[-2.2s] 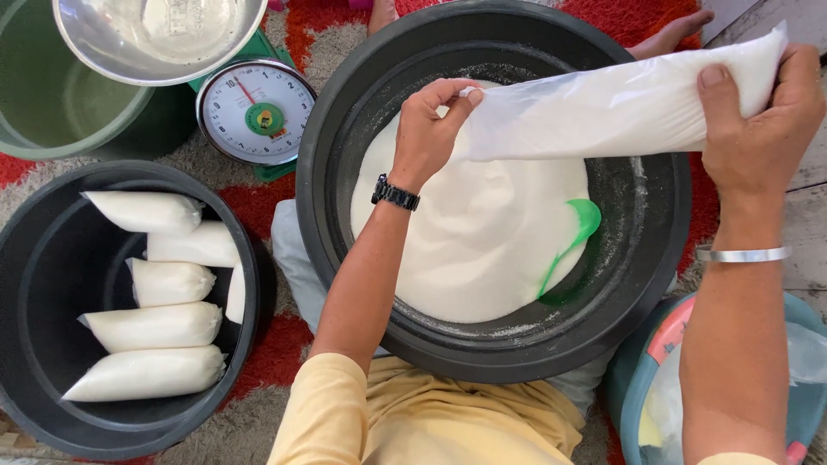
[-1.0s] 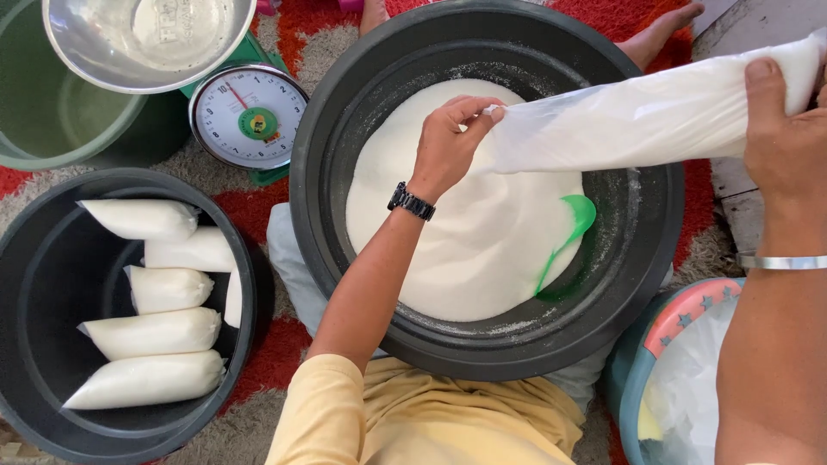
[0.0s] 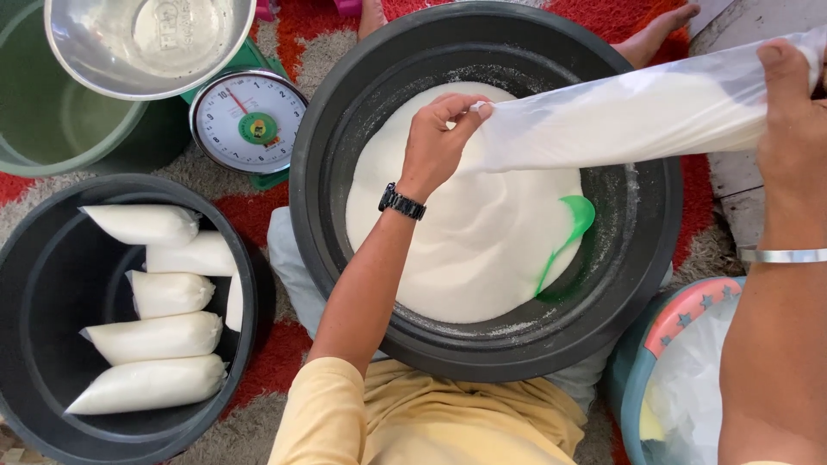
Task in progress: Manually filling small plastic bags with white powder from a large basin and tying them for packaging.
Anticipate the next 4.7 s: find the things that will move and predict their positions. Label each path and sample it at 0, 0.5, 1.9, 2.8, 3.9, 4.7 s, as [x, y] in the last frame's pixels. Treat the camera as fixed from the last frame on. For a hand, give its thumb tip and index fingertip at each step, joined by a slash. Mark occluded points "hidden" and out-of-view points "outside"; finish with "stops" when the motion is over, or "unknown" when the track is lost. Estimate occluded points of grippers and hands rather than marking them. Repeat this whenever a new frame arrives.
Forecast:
long clear plastic powder bag: [646, 114] [645, 115] [634, 114] [644, 116] [643, 114] [629, 113]
left hand: [485, 112]/[489, 108] [481, 109]/[482, 104] [472, 103]/[474, 98] [477, 110]/[480, 106] [473, 118]/[478, 117] [460, 120]/[463, 120]
right hand: [773, 46]/[776, 57] [788, 50]/[779, 50] [796, 42]/[776, 30] [805, 59]/[783, 28] [795, 44]/[788, 55] [755, 39]/[769, 43]

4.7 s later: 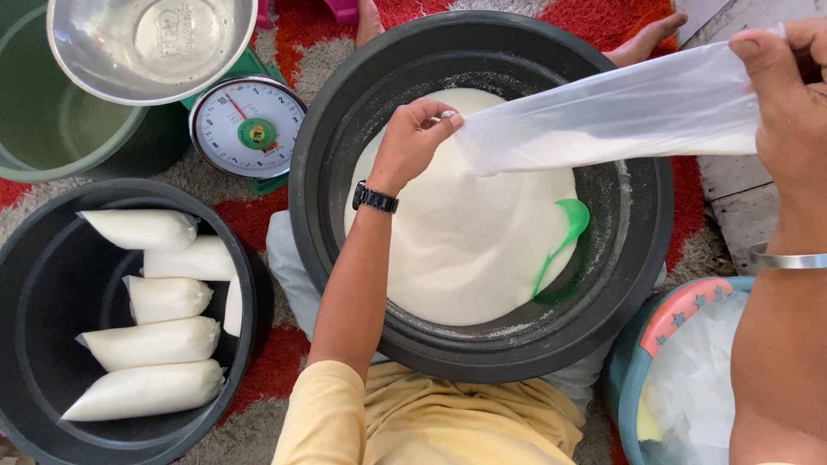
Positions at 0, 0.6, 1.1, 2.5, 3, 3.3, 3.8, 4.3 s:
long clear plastic powder bag: [620, 114] [592, 111] [517, 160] hidden hidden hidden hidden hidden
short clear plastic powder bag: [234, 307] [234, 307] [234, 307] [234, 307] [234, 307] [216, 279] [153, 303] [67, 287]
left hand: [456, 122]/[459, 121] [443, 142]/[443, 145] [438, 205]/[442, 174] [258, 261]/[253, 235] [223, 296]/[205, 272] [233, 294]/[213, 263] [159, 317]/[127, 280] [82, 335]/[47, 278]
right hand: [739, 41]/[752, 45] [673, 25]/[698, 45] [548, 81]/[548, 67] unknown

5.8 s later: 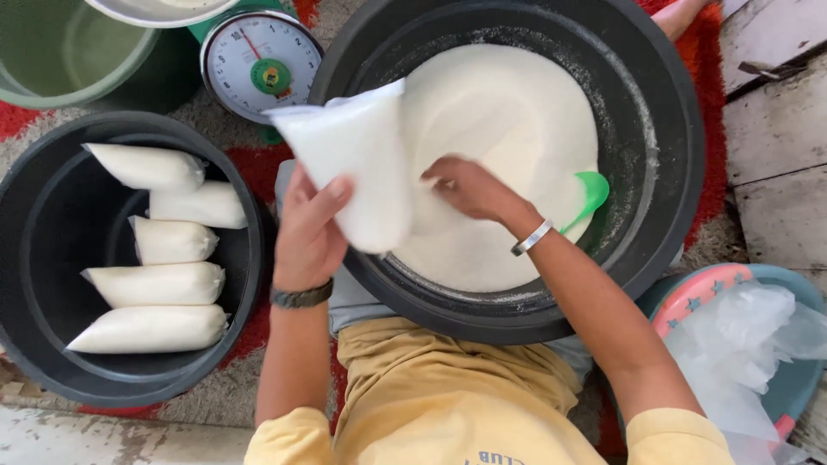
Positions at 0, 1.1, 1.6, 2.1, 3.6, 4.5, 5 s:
short clear plastic powder bag: [355, 165] [504, 121] [493, 134] [493, 135] [497, 150] stops
left hand: [342, 185]/[330, 136] [459, 111]/[446, 129] [485, 143]/[483, 125] [474, 118]/[475, 120] [482, 146]/[483, 146] [480, 140]/[481, 137] [482, 142]/[491, 131]
right hand: [438, 190]/[425, 179] [488, 150]/[513, 100] [473, 158]/[495, 123] [471, 160]/[491, 122] [505, 135]/[499, 133] [508, 129]/[506, 128] [513, 141]/[514, 131]

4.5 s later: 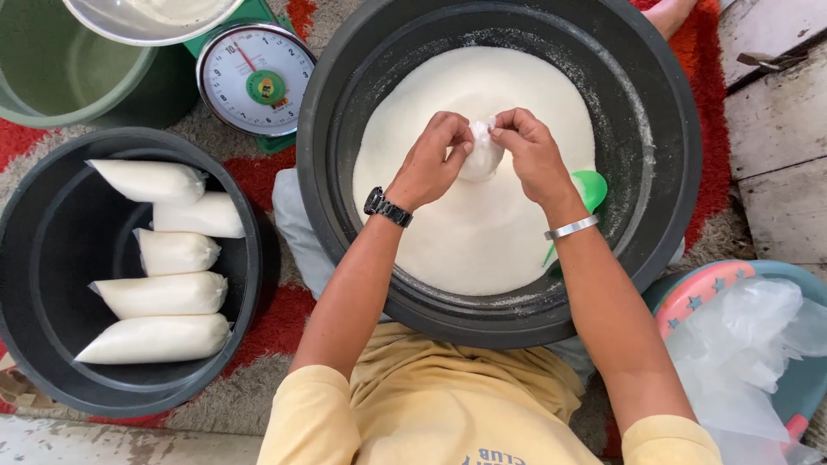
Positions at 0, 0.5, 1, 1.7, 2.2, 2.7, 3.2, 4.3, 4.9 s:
short clear plastic powder bag: [481, 154] [479, 154] [482, 153] [479, 152] [481, 154] [478, 151] [480, 151] [504, 103] [578, 98]
left hand: [466, 146]/[467, 142] [469, 147]/[478, 137] [466, 142]/[477, 133] [464, 127]/[477, 120] [465, 137]/[485, 131] [487, 153]/[472, 90] [467, 131]/[473, 121] [468, 75]/[477, 64] [486, 108]/[485, 108]
right hand: [495, 134]/[492, 132] [500, 145]/[500, 135] [494, 146]/[500, 145] [498, 139]/[496, 131] [491, 144]/[493, 110] [502, 147]/[504, 135] [508, 159]/[527, 81] [567, 86]/[513, 83] [617, 85]/[655, 50]

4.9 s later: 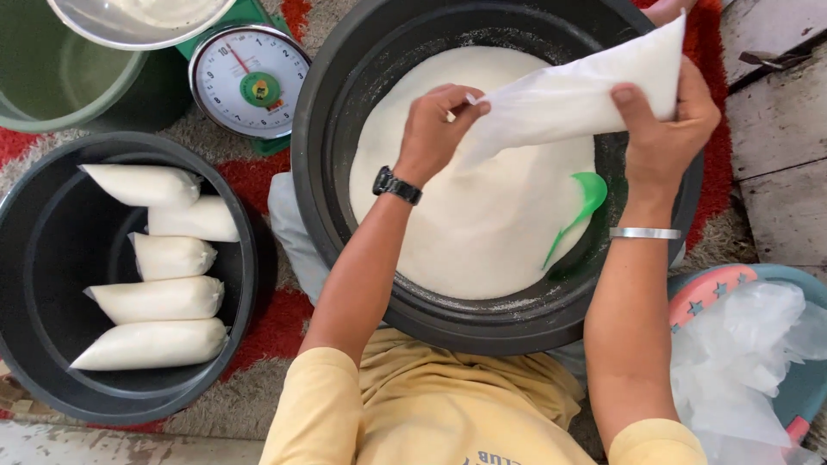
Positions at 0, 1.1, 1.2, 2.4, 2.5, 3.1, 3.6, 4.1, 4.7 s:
short clear plastic powder bag: [575, 98] [575, 110] [576, 110] [573, 109] [572, 109] [569, 114] stops
left hand: [484, 108]/[483, 108] [488, 110]/[491, 106] [488, 110]/[491, 106] [482, 110]/[486, 106] [480, 110]/[484, 106] [478, 110]/[482, 105] [473, 113]/[477, 103] stops
right hand: [614, 85]/[652, 50] [642, 79]/[655, 74] [643, 78]/[656, 77] [659, 76]/[662, 75] [656, 72]/[662, 77] [653, 71]/[656, 76] [649, 76]/[649, 80] [653, 65]/[658, 78] [639, 53]/[648, 69]

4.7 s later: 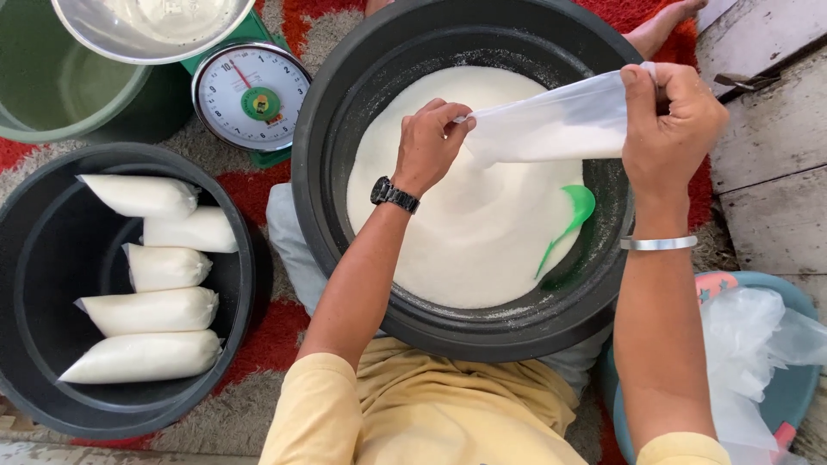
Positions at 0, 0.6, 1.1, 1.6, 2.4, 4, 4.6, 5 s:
short clear plastic powder bag: [556, 123] [545, 120] [521, 114] [454, 42] [450, 42] hidden hidden hidden
left hand: [466, 124]/[470, 118] [461, 129]/[462, 128] [481, 177]/[482, 104] [421, 100]/[425, 76] [422, 99]/[422, 88] [216, 174]/[203, 155] [192, 251]/[142, 221] [174, 211]/[162, 183]
right hand: [625, 67]/[634, 82] [602, 60]/[610, 67] [552, 70]/[560, 62] [666, 69]/[623, 109] [502, 166]/[510, 138] unknown

